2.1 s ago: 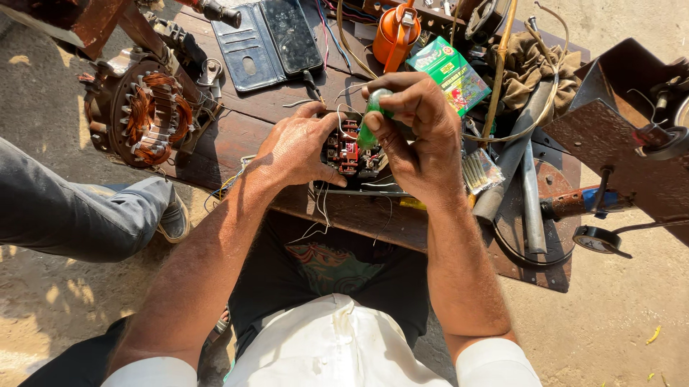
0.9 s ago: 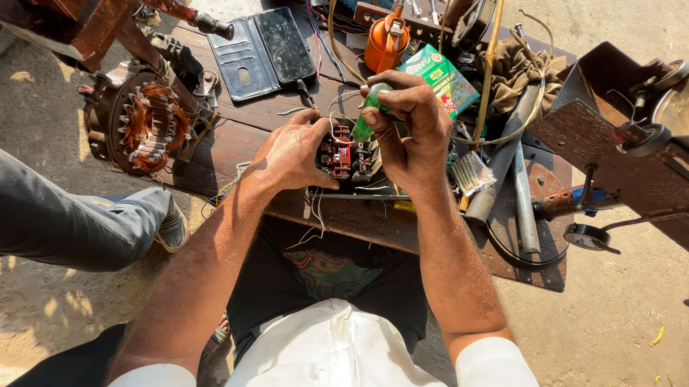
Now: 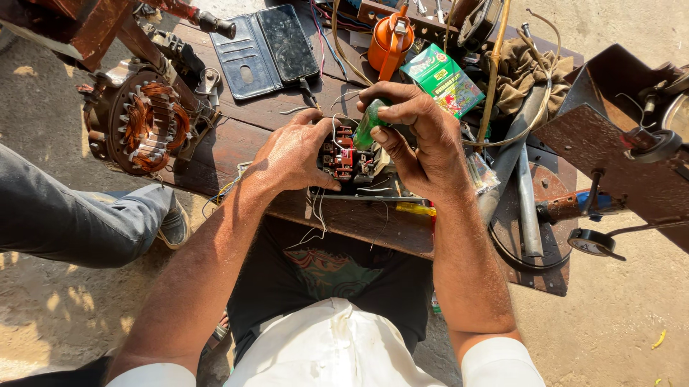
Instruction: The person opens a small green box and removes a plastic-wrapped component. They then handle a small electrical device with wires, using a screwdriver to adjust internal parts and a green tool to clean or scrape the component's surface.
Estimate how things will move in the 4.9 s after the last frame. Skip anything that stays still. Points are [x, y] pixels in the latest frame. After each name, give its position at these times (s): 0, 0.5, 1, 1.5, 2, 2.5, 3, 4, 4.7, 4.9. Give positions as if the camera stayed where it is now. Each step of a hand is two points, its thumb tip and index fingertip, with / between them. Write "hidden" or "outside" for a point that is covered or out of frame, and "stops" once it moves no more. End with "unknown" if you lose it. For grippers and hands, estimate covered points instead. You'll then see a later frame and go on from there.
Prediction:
green-handled screwdriver: [369, 127] [365, 125] [371, 118] [370, 123] [362, 129] [380, 115] [374, 117] [415, 98] [370, 104] [372, 103]
right hand: [373, 128]/[381, 115] [368, 125]/[377, 115] [374, 117]/[381, 102] [371, 126]/[381, 113] [360, 135]/[373, 120] [346, 132]/[375, 101] [369, 112]/[388, 103] [424, 100]/[456, 94] [371, 99]/[380, 88] [370, 99]/[379, 88]

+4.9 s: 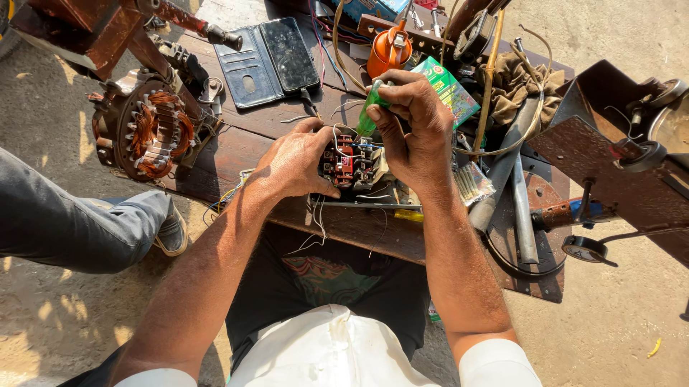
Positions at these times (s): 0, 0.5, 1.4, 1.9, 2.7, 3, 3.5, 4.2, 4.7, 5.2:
green-handled screwdriver: [372, 110] [372, 108] [367, 99] [369, 110] [377, 117] [374, 121] [375, 124] [377, 124] [380, 114] [384, 128]
left hand: [334, 201]/[335, 133] [334, 203]/[335, 136] [335, 204]/[337, 136] [338, 204]/[339, 137] [337, 201]/[356, 136] [337, 200]/[355, 136] [337, 201]/[340, 132] [337, 199]/[339, 138] [340, 196]/[343, 134] [340, 200]/[341, 143]
right hand: [370, 106]/[379, 95] [374, 101]/[379, 88] [361, 94]/[372, 76] [360, 95]/[377, 85] [381, 95]/[373, 97] [375, 91]/[369, 93] [376, 90]/[366, 106] [389, 81]/[378, 103] [401, 84]/[383, 106] [396, 68]/[379, 86]

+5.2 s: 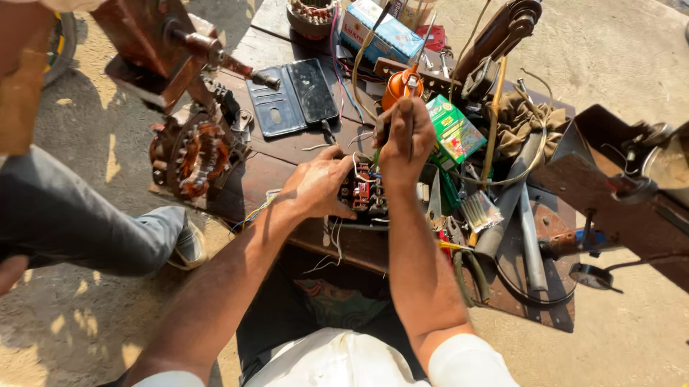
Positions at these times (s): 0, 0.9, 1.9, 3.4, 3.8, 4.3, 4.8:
green-handled screwdriver: [395, 151] [405, 179] [393, 167] [389, 163] [394, 160] [385, 158] [377, 163]
right hand: [406, 98]/[390, 113] [418, 153]/[400, 161] [391, 142]/[381, 157] [385, 128]/[382, 145] [406, 129]/[397, 141] [398, 141]/[383, 133] [380, 140]/[378, 131]

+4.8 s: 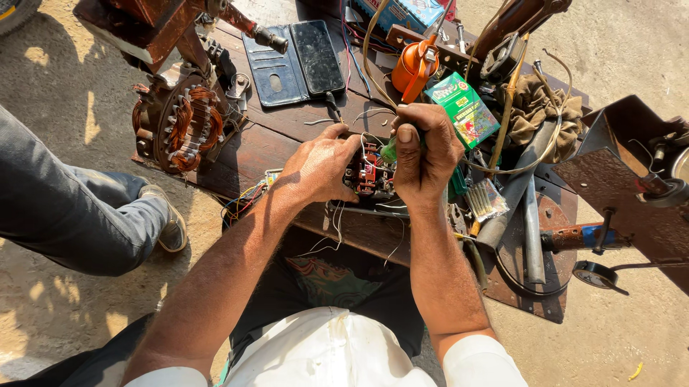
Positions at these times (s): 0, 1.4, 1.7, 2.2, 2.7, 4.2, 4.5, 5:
green-handled screwdriver: [394, 148] hidden [441, 146] [414, 169] [423, 163] [405, 141] [406, 148] [408, 160]
right hand: [402, 123]/[398, 112] [427, 111]/[404, 112] [485, 97]/[462, 104] [441, 144]/[417, 138] [456, 136]/[438, 131] [437, 114]/[418, 125] [432, 121]/[424, 121] [428, 120]/[417, 135]

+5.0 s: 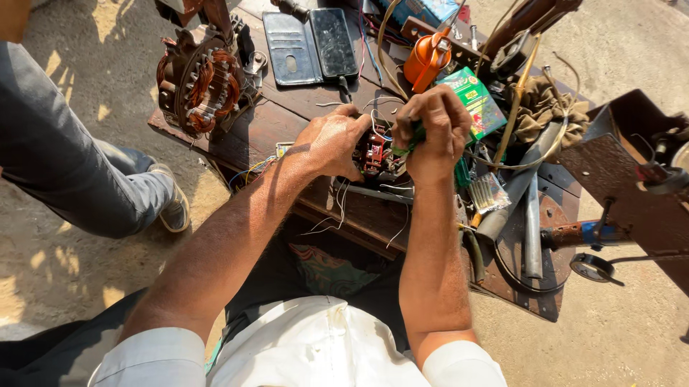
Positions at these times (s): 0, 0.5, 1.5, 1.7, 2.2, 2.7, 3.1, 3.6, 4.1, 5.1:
green-handled screwdriver: [412, 139] [407, 135] [405, 146] [411, 145] [400, 149] [409, 153] [412, 143] [418, 138] [426, 148] [415, 153]
right hand: [434, 98]/[422, 115] [449, 93]/[426, 107] [425, 127]/[414, 118] [430, 125]/[421, 117] [409, 141]/[406, 127] [411, 150]/[396, 146] [438, 124]/[413, 142] [450, 112]/[426, 123] [438, 130]/[421, 140] [431, 135]/[409, 148]

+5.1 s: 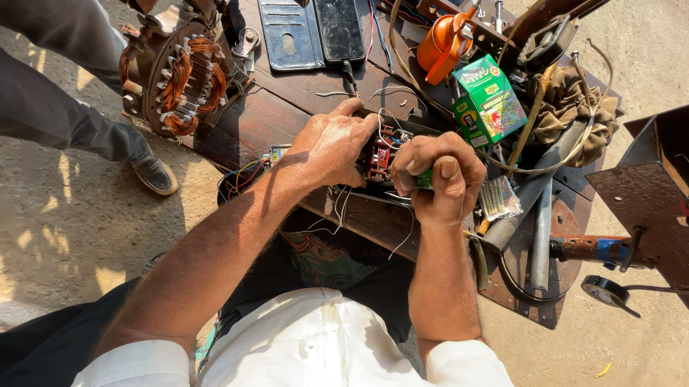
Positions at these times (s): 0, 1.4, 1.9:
green-handled screwdriver: [425, 177] [455, 178] [467, 182]
left hand: [354, 183]/[372, 126] [380, 186]/[392, 134] [384, 189]/[401, 135]
right hand: [447, 161]/[418, 167] [496, 165]/[454, 164] [516, 185]/[474, 167]

